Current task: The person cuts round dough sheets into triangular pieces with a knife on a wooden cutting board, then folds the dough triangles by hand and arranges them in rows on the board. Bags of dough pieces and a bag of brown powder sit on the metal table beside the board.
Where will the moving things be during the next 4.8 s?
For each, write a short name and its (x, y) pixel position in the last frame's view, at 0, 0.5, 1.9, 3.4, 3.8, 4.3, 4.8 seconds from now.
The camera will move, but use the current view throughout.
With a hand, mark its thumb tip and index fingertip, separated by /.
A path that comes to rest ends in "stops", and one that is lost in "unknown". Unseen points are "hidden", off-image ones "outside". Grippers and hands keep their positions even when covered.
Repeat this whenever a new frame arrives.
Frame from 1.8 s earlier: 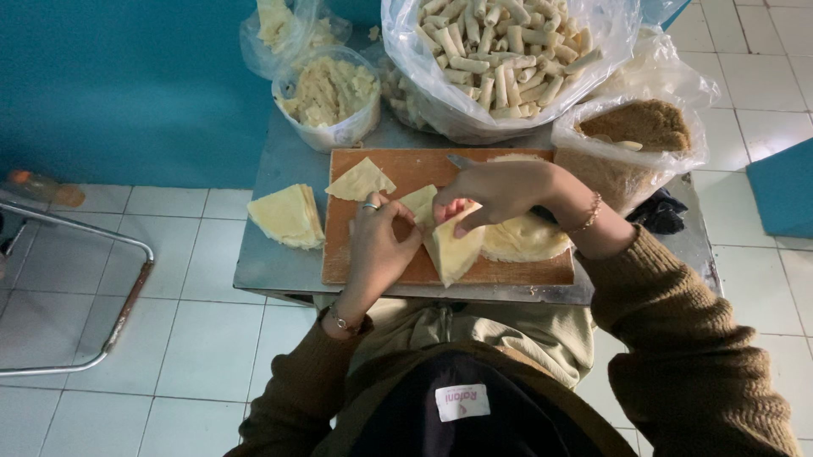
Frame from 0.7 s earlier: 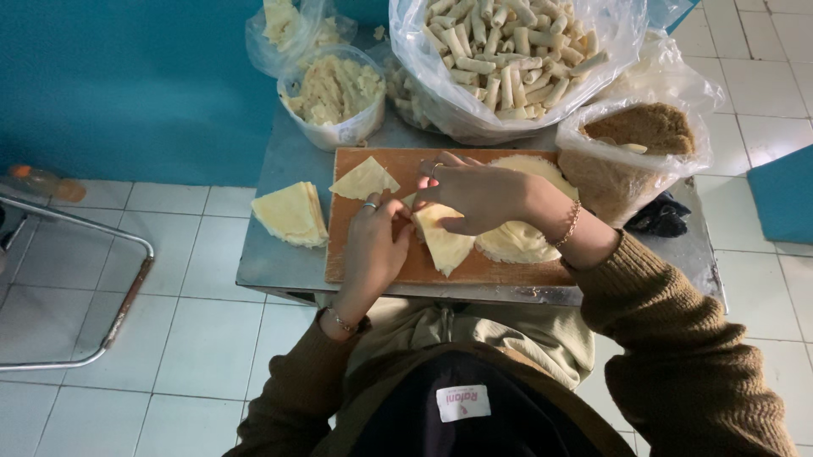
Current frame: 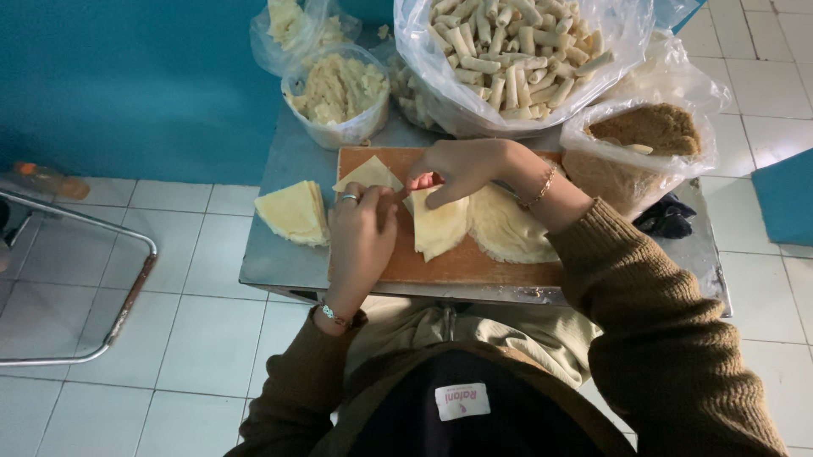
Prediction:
black-handled knife: hidden hidden (497, 178) (533, 214) (483, 199) (479, 199) (473, 196)
stack of round dough sheets: (516, 218) (516, 218) (516, 218) (476, 210) (466, 208) (470, 211) (464, 213)
stack of dough triangles: (437, 221) (434, 219) (298, 203) (286, 197) stops
left hand: (393, 207)/(388, 191) (393, 208)/(383, 190) (293, 204)/(273, 162) (453, 227)/(458, 199) (447, 261)/(465, 237) (449, 231)/(461, 211) (434, 205)/(469, 181)
right hand: (433, 205)/(412, 194) (429, 208)/(408, 186) (473, 191)/(471, 143) (548, 256)/(549, 199) (498, 229)/(491, 186) (489, 230)/(483, 190) (479, 236)/(478, 187)

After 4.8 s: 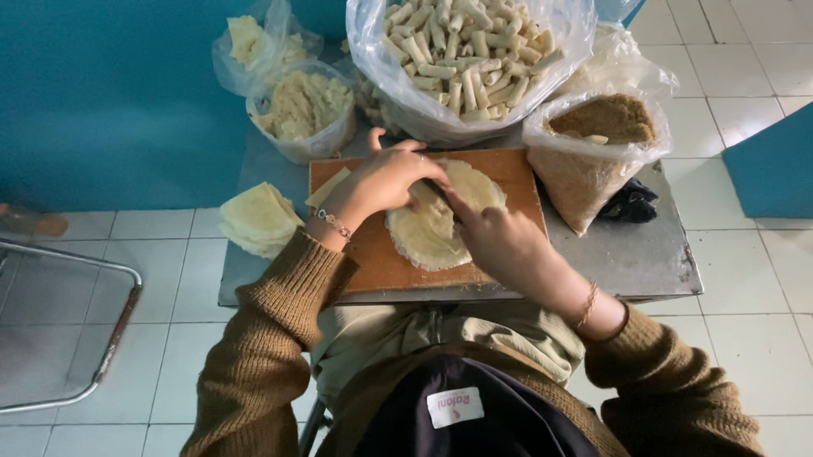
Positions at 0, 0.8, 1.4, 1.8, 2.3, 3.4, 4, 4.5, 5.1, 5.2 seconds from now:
black-handled knife: (450, 198) (455, 205) (443, 200) (446, 204) (478, 230) (562, 301) (451, 199) (447, 199) (455, 205) (462, 209)
left hand: (414, 210)/(446, 183) (408, 210)/(435, 179) (419, 214)/(453, 185) (416, 211)/(451, 186) (416, 217)/(451, 186) (428, 221)/(475, 189) (407, 201)/(447, 182) (414, 209)/(458, 184) (418, 217)/(469, 191) (419, 214)/(469, 189)
right hand: (460, 236)/(454, 189) (471, 236)/(457, 194) (458, 235)/(448, 194) (460, 233)/(448, 189) (497, 272)/(484, 224) (583, 338)/(564, 278) (472, 229)/(456, 190) (459, 227)/(444, 181) (462, 230)/(442, 186) (480, 235)/(447, 192)

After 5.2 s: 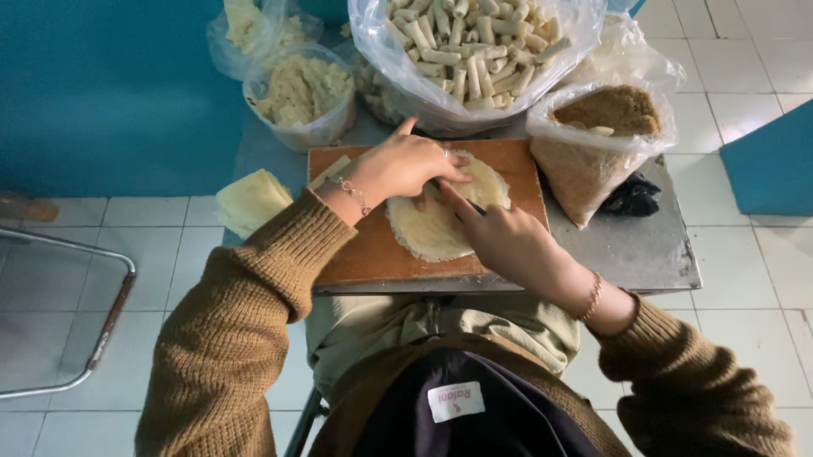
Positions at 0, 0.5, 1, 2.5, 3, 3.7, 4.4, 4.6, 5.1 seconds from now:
black-handled knife: (462, 201) (473, 217) (453, 193) (526, 273) (495, 136) (543, 129) (522, 162) (569, 172) (639, 157)
stack of round dough sheets: (443, 208) (448, 208) (441, 206) (385, 214) (457, 212) (483, 163) (465, 182) stops
left hand: (418, 206)/(469, 181) (414, 210)/(473, 183) (416, 162)/(411, 155) (381, 208)/(376, 168) (446, 257)/(373, 228) (453, 140)/(450, 136) (437, 160)/(420, 145) (447, 171)/(421, 150) (450, 170)/(446, 142)
right hand: (479, 227)/(447, 183) (503, 258)/(481, 211) (462, 215)/(445, 176) (546, 311)/(523, 252) (481, 254)/(465, 225) (490, 210)/(510, 197) (473, 214)/(509, 214) (507, 225)/(531, 208) (551, 228)/(564, 209)

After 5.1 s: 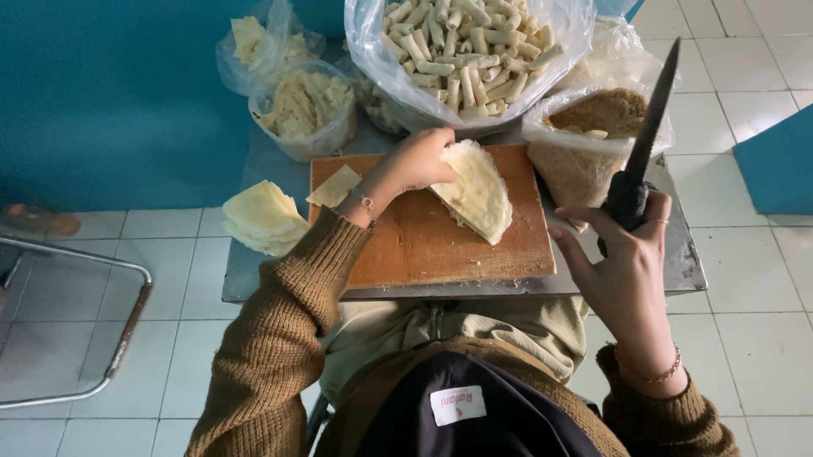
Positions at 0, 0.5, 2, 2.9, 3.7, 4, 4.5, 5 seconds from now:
black-handled knife: (639, 159) (660, 163) (498, 243) (466, 234) (455, 220) (457, 225) (459, 226) (493, 283)
stack of round dough sheets: (474, 189) (473, 192) (451, 209) (460, 218) (456, 213) (456, 212) (454, 207) (456, 204)
left hand: (454, 177)/(449, 149) (446, 187)/(432, 161) (422, 250)/(404, 191) (435, 219)/(473, 209) (430, 214)/(468, 203) (429, 216)/(466, 202) (431, 206)/(469, 192) (425, 214)/(475, 193)
right hand: (553, 231)/(566, 212) (565, 233)/(576, 210) (512, 294)/(522, 225) (471, 283)/(483, 227) (458, 270)/(471, 220) (468, 281)/(474, 225) (468, 278)/(476, 225) (509, 333)/(506, 270)

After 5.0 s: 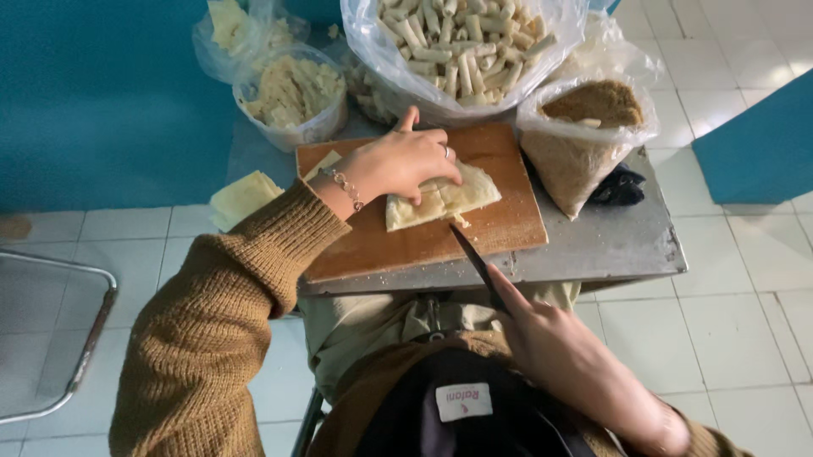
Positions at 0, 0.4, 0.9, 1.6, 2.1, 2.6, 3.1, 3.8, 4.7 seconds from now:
black-handled knife: (485, 273) (457, 206) (442, 195) (438, 189) (453, 221) (532, 243) (459, 153) (455, 144) (455, 144)
stack of round dough sheets: (443, 197) (442, 197) (442, 197) (441, 197) (442, 190) (440, 192) (435, 192) (441, 190) (471, 182)
left hand: (412, 208)/(462, 186) (416, 189)/(459, 174) (419, 193)/(456, 182) (418, 186)/(463, 173) (419, 198)/(393, 178) (414, 199)/(398, 181) (427, 235)/(416, 192) (399, 198)/(428, 179) (377, 212)/(369, 182)
right hand: (501, 322)/(498, 260) (472, 250)/(469, 199) (448, 232)/(452, 185) (450, 240)/(453, 188) (463, 270)/(467, 218) (533, 278)/(519, 221) (465, 184)/(435, 157) (450, 225)/(441, 188) (475, 167)/(480, 169)

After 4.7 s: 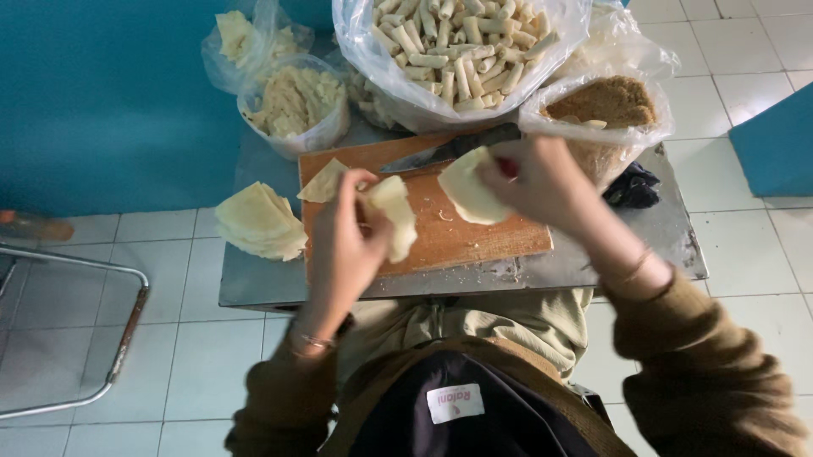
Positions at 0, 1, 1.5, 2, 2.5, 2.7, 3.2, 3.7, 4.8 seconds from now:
stack of round dough sheets: (473, 187) (591, 109) (606, 22) stops
stack of dough triangles: (259, 218) (259, 218) (259, 218) (276, 217) (278, 225) (271, 227) (281, 178) outside outside
left hand: (383, 216)/(374, 186) (411, 237)/(412, 196) (261, 222)/(245, 195) (270, 201)/(246, 196) (289, 228)/(251, 210) (289, 241)/(251, 217) (282, 169)/(262, 151) (237, 212)/(222, 183) (284, 220)/(261, 206)
right hand: (483, 169)/(488, 170) (624, 107)/(634, 93) (592, 18)/(605, 30) unknown

